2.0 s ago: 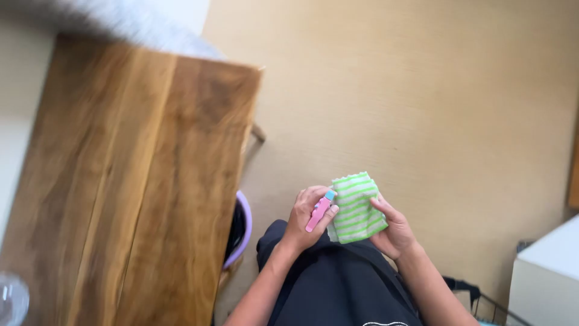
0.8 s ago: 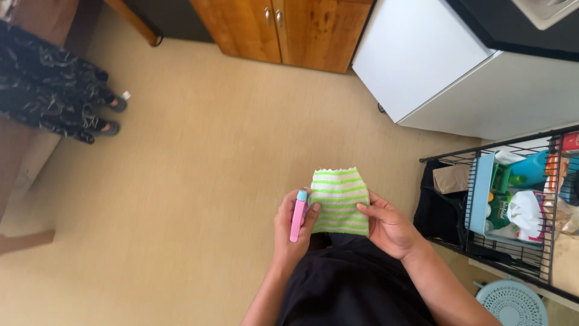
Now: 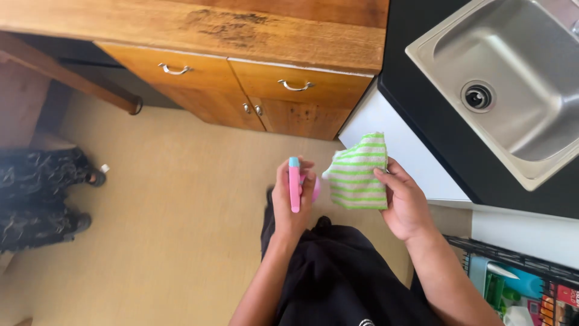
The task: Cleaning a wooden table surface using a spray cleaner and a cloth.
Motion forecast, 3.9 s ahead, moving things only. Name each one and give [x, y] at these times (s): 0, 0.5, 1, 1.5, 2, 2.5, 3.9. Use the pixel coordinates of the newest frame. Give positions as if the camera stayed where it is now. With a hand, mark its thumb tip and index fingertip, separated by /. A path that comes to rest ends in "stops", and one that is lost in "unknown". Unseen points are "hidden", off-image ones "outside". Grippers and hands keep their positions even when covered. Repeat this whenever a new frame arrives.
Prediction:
pink spray bottle: [301, 187] [275, 28] outside outside stops
green and white striped cloth: [358, 176] [320, 17] [321, 26] [336, 13] outside stops
left hand: [311, 173]/[299, 159] [287, 21]/[279, 5] outside [297, 49]/[284, 49] [341, 36]/[359, 12] [347, 65]/[366, 58] [320, 89]/[336, 70]
right hand: [380, 171]/[370, 157] [341, 26]/[341, 20] [341, 38]/[350, 25] [353, 32]/[357, 29] [367, 36]/[370, 31] [356, 65]/[374, 68] [398, 58]/[381, 31]

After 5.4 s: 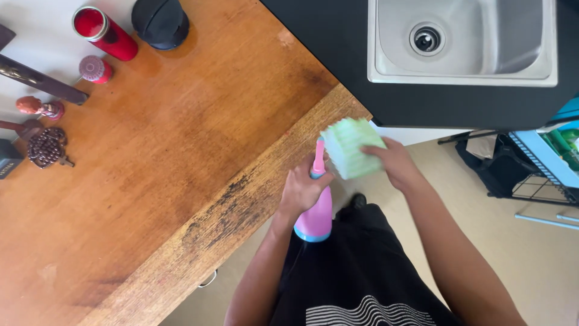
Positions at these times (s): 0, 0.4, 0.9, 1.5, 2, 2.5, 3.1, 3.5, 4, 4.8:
pink spray bottle: [315, 201] [331, 199] [327, 202] [264, 176] [262, 161] [267, 161] [260, 159] [263, 164] [262, 167] [270, 158]
green and white striped cloth: [353, 148] [415, 163] [358, 114] [321, 92] [262, 22] outside [251, 42] [311, 125] [296, 111] outside
left hand: [330, 172]/[323, 157] [342, 170]/[335, 160] [326, 191]/[315, 176] [263, 164]/[248, 160] [262, 156]/[248, 149] [268, 158]/[250, 153] [258, 154]/[239, 146] [263, 154]/[240, 146] [262, 157]/[242, 151] [274, 152]/[257, 146]
right hand: [363, 150]/[363, 142] [413, 171]/[408, 158] [349, 131]/[356, 94] [311, 113]/[308, 89] [257, 42]/[254, 18] [212, 0]/outside [251, 67]/[236, 48] [312, 146]/[294, 127] [286, 128]/[282, 101] [207, 5]/outside

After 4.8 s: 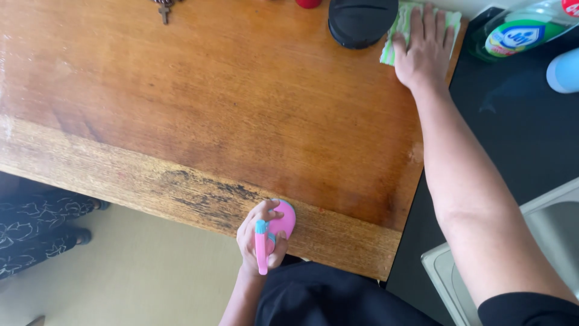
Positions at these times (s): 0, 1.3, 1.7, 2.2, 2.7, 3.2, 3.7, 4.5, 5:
pink spray bottle: [273, 231] [261, 253] [274, 249] [271, 247] [248, 256] [213, 267] [197, 230] [195, 224] [195, 224]
green and white striped cloth: [420, 35] [379, 221] [419, 97] [414, 57] [321, 238] [318, 247] [357, 183] [376, 124] [378, 120]
left hand: [282, 230]/[275, 212] [272, 234]/[259, 208] [281, 243]/[271, 220] [282, 241]/[272, 224] [273, 236]/[263, 212] [242, 233]/[231, 210] [222, 202]/[191, 182] [325, 27]/[306, 31] [387, 25]/outside
right hand: [397, 34]/[417, 7] [361, 217]/[383, 195] [398, 94]/[418, 67] [389, 54]/[409, 27] [299, 237]/[317, 214] [299, 246]/[315, 225] [337, 179]/[356, 156] [355, 119]/[375, 93] [358, 116]/[378, 92]

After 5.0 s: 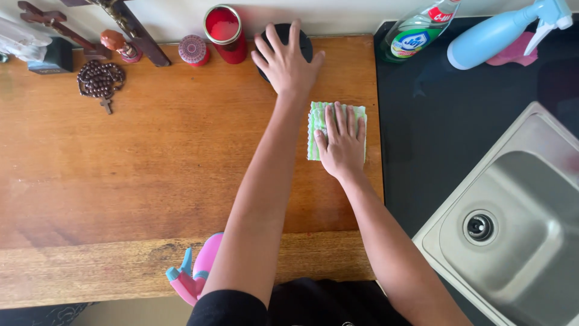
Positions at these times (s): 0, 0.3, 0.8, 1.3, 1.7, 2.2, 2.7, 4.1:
pink spray bottle: [201, 267] [201, 267] [201, 267] [201, 267] [201, 267] [226, 271] [278, 284] [228, 228]
green and white striped cloth: [337, 131] [337, 131] [343, 138] [355, 173] [360, 179] [364, 188] [364, 195] [298, 43]
round black container: [284, 51] [284, 57] [229, 127] [195, 163] stops
left hand: [320, 55]/[292, 21] [311, 71]/[296, 38] [261, 141]/[245, 100] [237, 148]/[189, 104] outside [224, 236]/[212, 217] [288, 235]/[282, 232] [243, 227]/[233, 219]
right hand: [318, 133]/[329, 109] [318, 132]/[330, 108] [324, 140]/[334, 114] [338, 177]/[345, 151] [342, 183]/[349, 157] [348, 194]/[355, 167] [347, 200]/[355, 173] [280, 49]/[282, 25]

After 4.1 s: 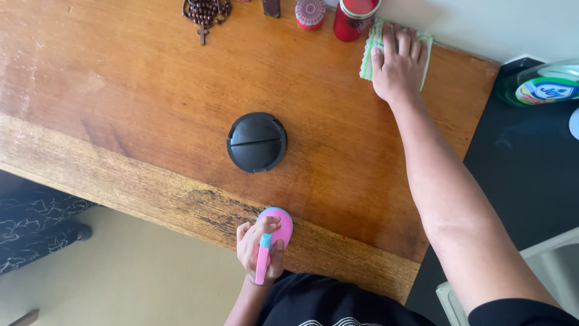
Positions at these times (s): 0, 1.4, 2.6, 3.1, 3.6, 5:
pink spray bottle: [271, 237] [265, 240] [263, 246] [267, 252] [265, 235] [307, 325]
green and white striped cloth: [396, 53] [353, 139] [332, 199] [363, 176] [380, 53] [294, 250]
left hand: [283, 238]/[275, 225] [279, 235]/[271, 223] [278, 234]/[268, 218] [277, 240]/[270, 226] [279, 235]/[271, 222] [303, 319]/[304, 288]
right hand: [375, 52]/[387, 26] [329, 151]/[343, 123] [312, 212]/[321, 183] [347, 185]/[348, 166] [359, 59]/[371, 33] [281, 315]/[305, 276]

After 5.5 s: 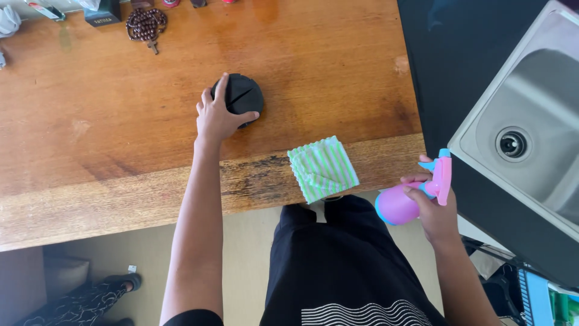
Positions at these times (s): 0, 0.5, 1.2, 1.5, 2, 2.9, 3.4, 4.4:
pink spray bottle: [412, 197] [434, 191] [390, 179] [366, 185] [340, 195] [379, 183] [356, 173] [348, 139]
green and white striped cloth: [323, 168] [323, 168] [270, 178] [253, 183] [219, 194] [265, 66] [271, 165] [241, 52]
round black container: [238, 100] [385, 88] [391, 81] stops
left hand: [255, 115]/[219, 72] [403, 102]/[380, 59] [279, 183]/[266, 163] [276, 186]/[248, 171] [243, 197]/[212, 186] [296, 74]/[287, 53] [302, 174]/[291, 150] [270, 67]/[262, 42]
right hand: [409, 191]/[423, 159] [428, 190]/[436, 151] [371, 171]/[369, 166] [344, 174]/[343, 171] [316, 185]/[319, 181] [362, 176]/[360, 164] [336, 166]/[333, 149] [338, 124]/[333, 122]

